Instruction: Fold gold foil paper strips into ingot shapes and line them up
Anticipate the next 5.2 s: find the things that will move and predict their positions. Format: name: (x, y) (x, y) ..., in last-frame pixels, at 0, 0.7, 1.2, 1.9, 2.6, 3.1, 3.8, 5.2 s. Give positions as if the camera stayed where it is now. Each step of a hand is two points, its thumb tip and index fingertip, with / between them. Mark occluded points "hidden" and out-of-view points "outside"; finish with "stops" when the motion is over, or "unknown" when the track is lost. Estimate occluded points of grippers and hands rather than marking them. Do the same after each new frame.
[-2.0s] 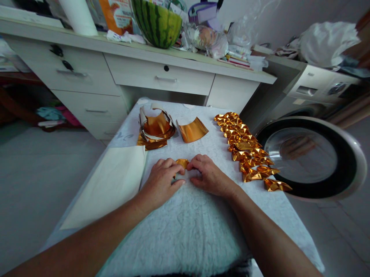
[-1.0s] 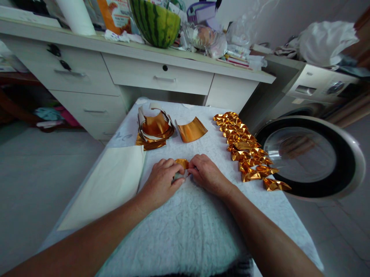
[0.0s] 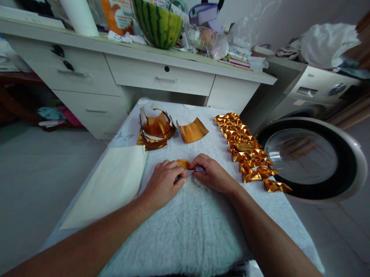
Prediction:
left hand: (185, 178)/(184, 181) (185, 180)/(188, 180) (185, 182)/(192, 177) (184, 182)/(192, 176) (183, 182)/(195, 176) (184, 181)/(196, 177) (184, 181)/(191, 181) (184, 182)/(194, 177)

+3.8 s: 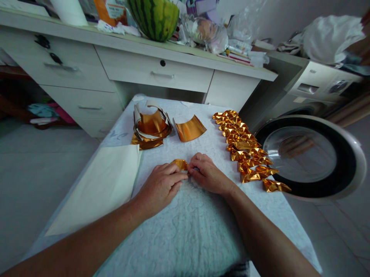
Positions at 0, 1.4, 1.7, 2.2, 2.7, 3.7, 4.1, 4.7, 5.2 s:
left hand: (180, 182)/(188, 181) (180, 183)/(191, 178) (180, 182)/(191, 178) (181, 182)/(191, 178) (180, 182)/(191, 177) (180, 182)/(191, 179) (181, 182)/(189, 181) (179, 183)/(188, 184) (178, 180)/(186, 168)
right hand: (190, 169)/(190, 175) (189, 171)/(188, 173) (189, 171)/(188, 173) (190, 171)/(189, 169) (195, 168)/(189, 169) (197, 170)/(189, 161) (190, 171)/(190, 158) (193, 175)/(189, 173) (190, 177)/(187, 178)

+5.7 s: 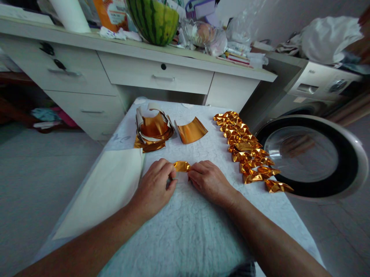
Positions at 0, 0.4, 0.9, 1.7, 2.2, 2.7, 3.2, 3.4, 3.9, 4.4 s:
right hand: (190, 177)/(192, 181) (190, 181)/(190, 180) (187, 181)/(189, 185) (189, 178)/(189, 182) (194, 174)/(187, 176) (198, 172)/(191, 173) (195, 171)/(189, 172) (194, 171)/(189, 174) (192, 172)/(190, 174) (191, 169)/(192, 172)

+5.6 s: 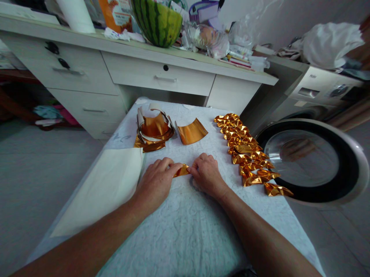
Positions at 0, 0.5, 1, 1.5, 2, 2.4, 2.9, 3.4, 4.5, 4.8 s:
left hand: (173, 173)/(182, 168) (174, 175)/(185, 170) (172, 176)/(186, 173) (170, 177)/(184, 173) (173, 176)/(172, 181) (175, 173)/(175, 172) (172, 173)/(177, 168) (171, 172)/(178, 167) (167, 172)/(171, 172) (166, 173)/(172, 173)
right hand: (189, 168)/(193, 171) (193, 170)/(193, 173) (194, 170)/(194, 175) (193, 171)/(188, 171) (183, 173)/(186, 173) (181, 173)/(186, 172) (186, 170)/(187, 167) (197, 169)/(195, 163) (185, 169)/(189, 149) (177, 171)/(188, 149)

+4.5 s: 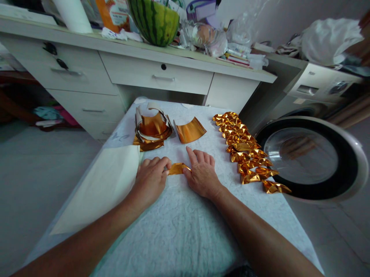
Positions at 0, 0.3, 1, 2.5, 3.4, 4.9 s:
gold foil paper ingot: (178, 168) (179, 168) (179, 169) (180, 170) (180, 172) (187, 175)
left hand: (165, 171)/(169, 171) (165, 171)/(170, 171) (164, 172)/(172, 172) (171, 170)/(174, 171) (170, 169)/(173, 170) (178, 176)/(178, 176)
right hand: (184, 168)/(187, 148) (175, 169)/(187, 148) (190, 169)/(190, 148) (191, 171)/(185, 170) (191, 172)/(187, 170) (199, 179)/(196, 172)

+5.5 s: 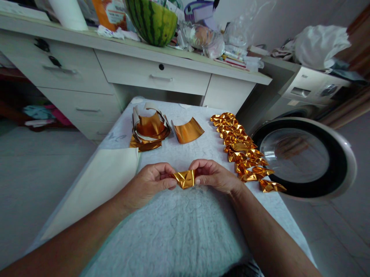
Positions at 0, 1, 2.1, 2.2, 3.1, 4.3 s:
gold foil paper ingot: (184, 179) (186, 182) (186, 174) (185, 174) (222, 148) hidden
left hand: (178, 182)/(175, 180) (178, 182)/(177, 183) (174, 182)/(180, 183) (176, 182)/(179, 185) (175, 180)/(179, 160) (174, 182)/(181, 166)
right hand: (195, 183)/(192, 174) (195, 183)/(196, 177) (189, 170)/(194, 170) (188, 169)/(194, 170) (232, 145)/(230, 144) (258, 139)/(255, 136)

